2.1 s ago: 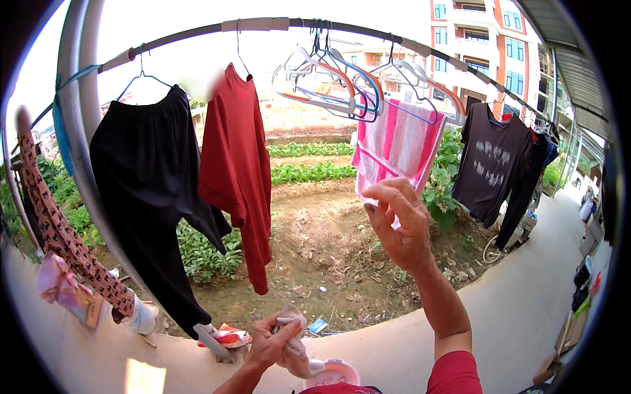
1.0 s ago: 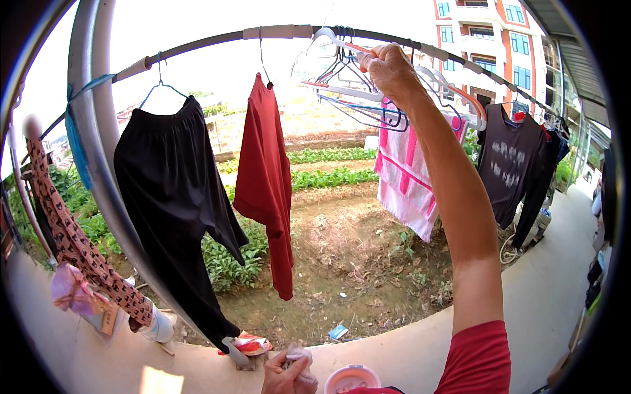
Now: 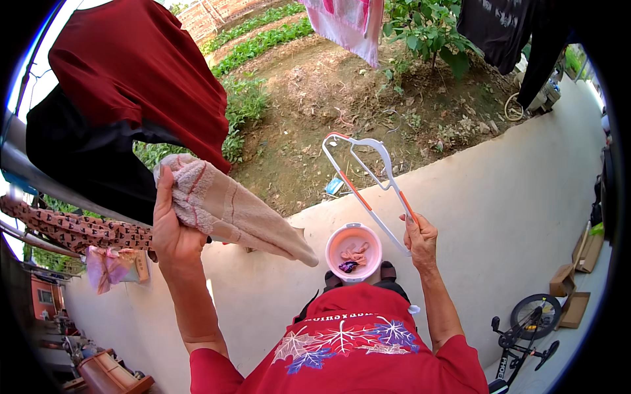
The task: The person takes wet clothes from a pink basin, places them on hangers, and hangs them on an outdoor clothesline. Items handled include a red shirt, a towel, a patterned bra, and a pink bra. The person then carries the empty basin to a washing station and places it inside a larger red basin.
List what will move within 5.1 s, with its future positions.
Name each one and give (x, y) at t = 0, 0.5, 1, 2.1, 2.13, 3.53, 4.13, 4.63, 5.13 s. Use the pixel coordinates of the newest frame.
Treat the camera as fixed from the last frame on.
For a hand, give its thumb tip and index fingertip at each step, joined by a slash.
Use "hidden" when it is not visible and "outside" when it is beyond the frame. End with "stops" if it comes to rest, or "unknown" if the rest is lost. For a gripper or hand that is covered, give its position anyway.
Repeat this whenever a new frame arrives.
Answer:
beige towel: (232, 209) (236, 137) (310, 67) (315, 226) (318, 228) (327, 205) (311, 208) (373, 271) (389, 219)
white and orange plastic hanger: (370, 182) (372, 223) (368, 202) (379, 149) (376, 147) (370, 122) (352, 118) (372, 179) (347, 143)
left hand: (162, 169)/(177, 160) (96, 69)/(124, 52) outside (226, 230)/(232, 227) (235, 233)/(240, 232) (231, 116)/(238, 107) (185, 145)/(202, 136) (203, 289)/(273, 229) (274, 283)/(281, 281)
right hand: (409, 217)/(401, 220) (385, 232)/(381, 238) (385, 217)/(378, 222) (433, 202)/(420, 207) (435, 201)/(421, 206) (505, 201)/(479, 203) (511, 186)/(488, 187) (493, 148)/(480, 147) (491, 120)/(484, 111)

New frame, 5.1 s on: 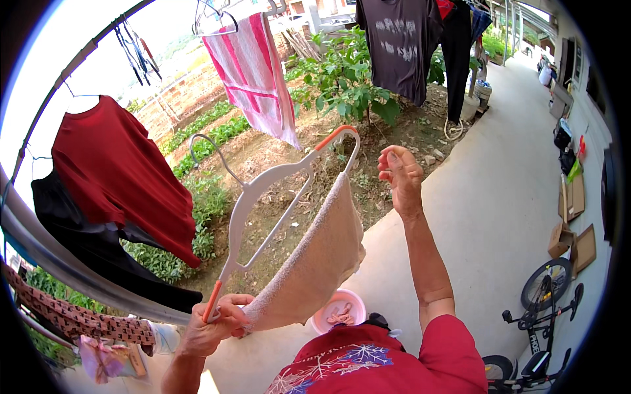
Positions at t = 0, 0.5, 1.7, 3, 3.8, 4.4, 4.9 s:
beige towel: (315, 261) (295, 269) (322, 287) (411, 222) (368, 182) (355, 158) (327, 208)
white and orange plastic hanger: (271, 217) (253, 237) (308, 281) (389, 193) (331, 151) (306, 140) (278, 188)
left hand: (243, 324)/(246, 321) (233, 329)/(235, 324) (279, 345)/(284, 343) (354, 259)/(355, 259) (257, 245)/(281, 250) (272, 201)/(238, 205) (240, 228)/(239, 252)
right hand: (381, 158)/(377, 154) (329, 200)/(325, 208) (341, 236)/(344, 240) (433, 152)/(422, 148) (392, 112)/(381, 115) (377, 96)/(376, 104) (282, 11)/outside

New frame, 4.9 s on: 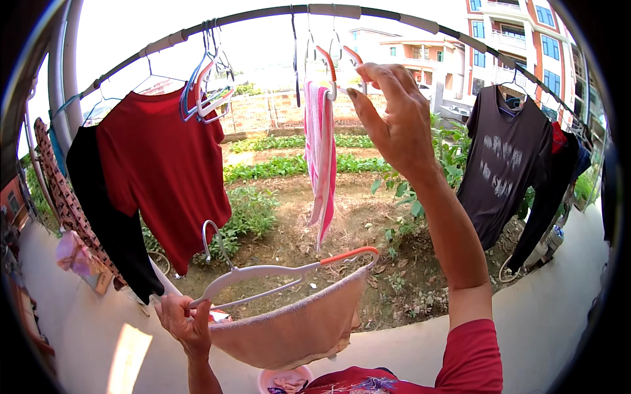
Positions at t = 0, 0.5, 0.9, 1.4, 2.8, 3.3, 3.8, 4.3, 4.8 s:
beige towel: (291, 330) (279, 336) (283, 340) (310, 337) (371, 302) (365, 311) (380, 305) (421, 180) (394, 158)
white and orange plastic hanger: (261, 286) (253, 312) (262, 314) (295, 314) (365, 277) (363, 265) (404, 230) (431, 92) (404, 70)
pink striped towel: (320, 158) (326, 156) (327, 149) (378, 238) (466, 162) (465, 151) stops
white and orange plastic hanger: (321, 67) (320, 58) (326, 46) (385, 139) (476, 90) (485, 87) stops
left hand: (204, 297)/(192, 312) (206, 324)/(192, 338) (217, 321)/(205, 331) (247, 311)/(233, 315) (315, 275)/(306, 275) (320, 262)/(306, 260) (319, 221)/(315, 211) (293, 244)/(293, 245) (281, 256)/(282, 257)
right hand: (352, 101)/(360, 76) (318, 50)/(319, 44) (341, 35)/(350, 37) (457, 180)/(458, 172) (471, 80)/(476, 79) (431, 284)/(410, 276) (446, 266)/(431, 270) (445, 87)/(437, 93) (399, 55)/(403, 59)

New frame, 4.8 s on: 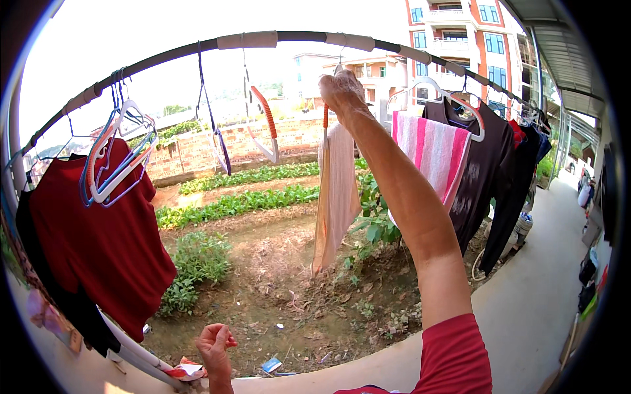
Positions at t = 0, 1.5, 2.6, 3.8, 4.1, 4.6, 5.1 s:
beige towel: (337, 195) (348, 218) stops
left hand: (224, 327)/(225, 327) outside outside outside outside outside outside
right hand: (327, 81)/(333, 85) outside outside outside outside (211, 386)/(207, 386) (230, 381)/(221, 378)

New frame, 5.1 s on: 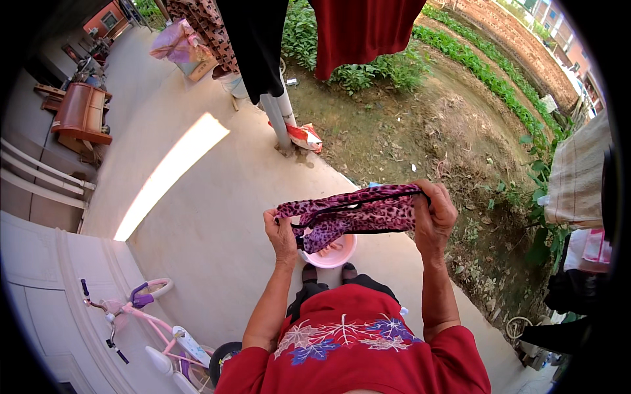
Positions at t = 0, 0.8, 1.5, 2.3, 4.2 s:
purple leopard-print underwear: (347, 215) (310, 256) (299, 257) (307, 238) (311, 163)
left hand: (288, 212)/(283, 214) (271, 233)/(275, 238) (267, 282)/(266, 273) (238, 229)/(240, 229) (235, 233)/(235, 225)
right hand: (424, 194)/(423, 183) (352, 271)/(348, 263) (321, 240)/(322, 242) (382, 227)/(381, 212) (397, 245)/(389, 236)

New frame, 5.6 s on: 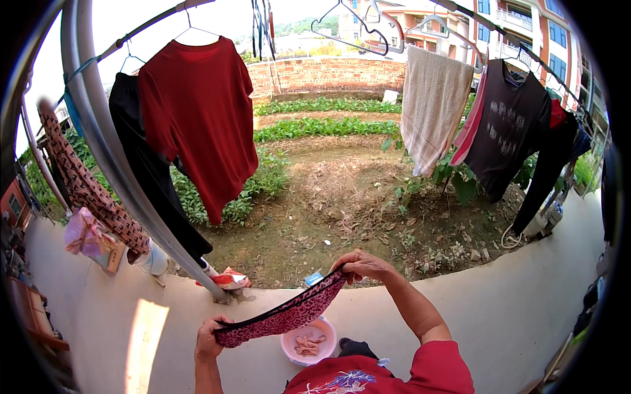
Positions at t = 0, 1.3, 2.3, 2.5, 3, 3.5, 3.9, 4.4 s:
purple leopard-print underwear: (284, 315) (299, 325) (257, 319) (252, 314) (258, 328) (243, 331) (250, 335) (255, 333)
purple wire hanger: (349, 30) (335, 27) (294, 234) (262, 249) (254, 308) (259, 276) (245, 331) (260, 317)
left hand: (218, 325)/(229, 324) (276, 314)/(284, 310) (236, 308)/(246, 305) (233, 307)/(243, 304) (211, 319)/(220, 309) (205, 329)/(213, 321) (200, 334)/(208, 326) (195, 335)/(204, 333)
right hand: (345, 271)/(335, 273) (348, 26)/(351, 27) (340, 243)/(330, 239) (319, 263)/(312, 257) (291, 299)/(284, 298) (312, 284)/(305, 283) (271, 321)/(266, 320) (295, 308)/(292, 307)

